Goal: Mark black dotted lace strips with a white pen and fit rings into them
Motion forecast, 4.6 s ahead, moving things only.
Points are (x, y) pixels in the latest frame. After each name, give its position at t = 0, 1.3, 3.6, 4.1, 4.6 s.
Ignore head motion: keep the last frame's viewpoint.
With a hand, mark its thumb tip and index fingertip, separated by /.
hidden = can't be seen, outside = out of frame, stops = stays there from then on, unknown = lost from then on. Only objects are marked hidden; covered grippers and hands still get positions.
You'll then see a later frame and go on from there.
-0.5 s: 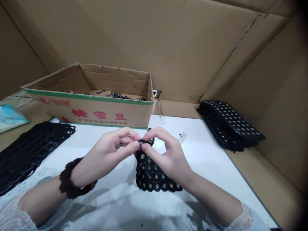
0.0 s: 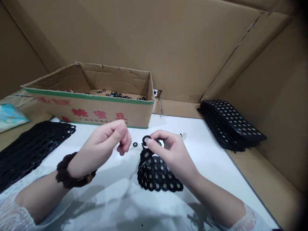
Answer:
small black ring: (135, 144) (135, 144) (135, 144) (135, 145) (102, 77)
left hand: (126, 127)/(121, 146) (94, 121)/(97, 165) unknown
right hand: (148, 139)/(148, 144) (149, 143)/(149, 145) (150, 166)/(151, 164) (147, 153)/(147, 153) (147, 147)/(149, 143)

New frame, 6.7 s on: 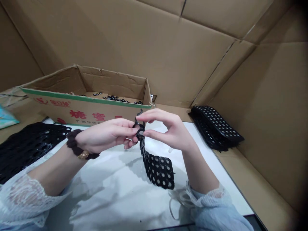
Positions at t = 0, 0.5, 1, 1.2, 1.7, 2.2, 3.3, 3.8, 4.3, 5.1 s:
black dotted perforated strip: (155, 166) (156, 165) (153, 161) (150, 160) (148, 158) (148, 158) (146, 158) (143, 157) (143, 155) (144, 153)
left hand: (140, 131)/(137, 136) (141, 132)/(140, 130) (141, 134)/(135, 135) (141, 132)/(137, 137) (136, 131)/(137, 136) (138, 131)/(140, 134) (138, 131)/(139, 130) (136, 129)/(136, 130) (134, 127)/(134, 125) (135, 124)/(132, 126)
right hand: (146, 137)/(139, 123) (142, 129)/(142, 119) (145, 126)/(149, 124) (149, 121)/(148, 121) (145, 139)/(143, 133) (143, 137)/(142, 136) (144, 132)/(143, 140) (148, 139)/(139, 131) (148, 129)/(140, 129) (148, 124)/(152, 123)

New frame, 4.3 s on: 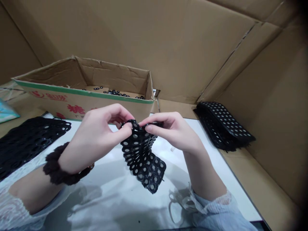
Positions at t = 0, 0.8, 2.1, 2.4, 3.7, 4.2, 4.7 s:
black dotted perforated strip: (142, 157) (143, 155) (136, 153) (139, 150) (155, 151) (185, 138) (171, 148)
small black ring: hidden hidden hidden hidden (121, 128) (124, 117) (127, 104)
left hand: (132, 125)/(132, 122) (134, 122)/(130, 124) (105, 79)/(105, 72) (133, 120)/(133, 122) (119, 132)/(121, 126) (122, 128)/(124, 130) (122, 108)/(128, 104)
right hand: (148, 128)/(139, 127) (148, 121)/(153, 120) (148, 125)/(153, 120) (151, 119)/(155, 117) (176, 121)/(179, 117) (209, 116)/(207, 113) unknown

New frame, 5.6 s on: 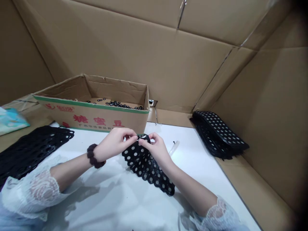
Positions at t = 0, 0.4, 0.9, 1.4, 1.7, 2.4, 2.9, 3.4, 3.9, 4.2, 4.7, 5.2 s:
small black ring: hidden hidden hidden (129, 127) (92, 81) hidden hidden hidden hidden hidden hidden hidden
left hand: (138, 137)/(137, 143) (123, 122)/(124, 125) (138, 142)/(137, 144) (127, 124)/(126, 130) (94, 86)/(94, 83) (137, 153)/(137, 148) (134, 143)/(136, 144) (135, 150)/(138, 147) (129, 137)/(131, 139) (133, 146)/(135, 144) (137, 148)/(140, 150) (134, 149)/(136, 146)
right hand: (140, 140)/(148, 140) (139, 144)/(141, 150) (137, 147)/(135, 149) (139, 146)/(140, 151) (142, 154)/(140, 153) (143, 150)/(139, 148) (138, 156)/(139, 155) (141, 150)/(139, 153) (136, 160)/(138, 160) (140, 152)/(140, 152) (140, 153)/(141, 153) (144, 150)/(144, 148)

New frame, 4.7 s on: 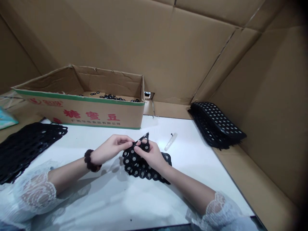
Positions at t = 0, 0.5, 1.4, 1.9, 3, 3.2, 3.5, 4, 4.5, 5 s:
black dotted perforated strip: (142, 164) (143, 161) (139, 166) (141, 170) (135, 163) (138, 168) (141, 167) (140, 169) stops
small black ring: hidden hidden hidden hidden (116, 121) (85, 77) hidden hidden hidden hidden
left hand: (133, 142)/(136, 144) (130, 144)/(133, 140) (80, 73)/(80, 62) (135, 153)/(139, 146) (113, 122)/(116, 122) (85, 80)/(85, 76) (113, 106)/(111, 101) (132, 145)/(133, 146) (101, 94)/(99, 82) (128, 145)/(130, 146)
right hand: (137, 147)/(138, 147) (140, 144)/(140, 142) (136, 149)/(138, 146) (137, 147)/(136, 149) (138, 147)/(139, 148) (138, 146)/(139, 147) (141, 143)/(143, 144) (136, 150)/(143, 146) stops

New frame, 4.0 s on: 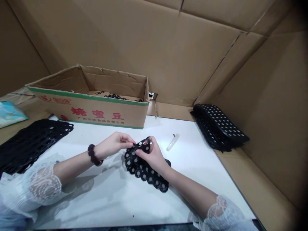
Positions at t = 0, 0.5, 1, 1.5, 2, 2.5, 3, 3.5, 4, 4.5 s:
left hand: (135, 144)/(136, 144) (108, 93)/(107, 82) (132, 143)/(133, 144) (117, 121)/(121, 119) (115, 103)/(115, 97) (138, 146)/(137, 144) (128, 134)/(126, 136) (135, 145)/(136, 147) (129, 138)/(131, 136) (130, 140)/(131, 142)
right hand: (140, 148)/(146, 144) (139, 147)/(140, 143) (140, 148)/(141, 145) (140, 147)/(141, 145) (140, 149)/(140, 144) (137, 149)/(139, 146) (141, 147)/(142, 145) (140, 148)/(142, 146) (140, 146)/(147, 144) (141, 146)/(148, 146)

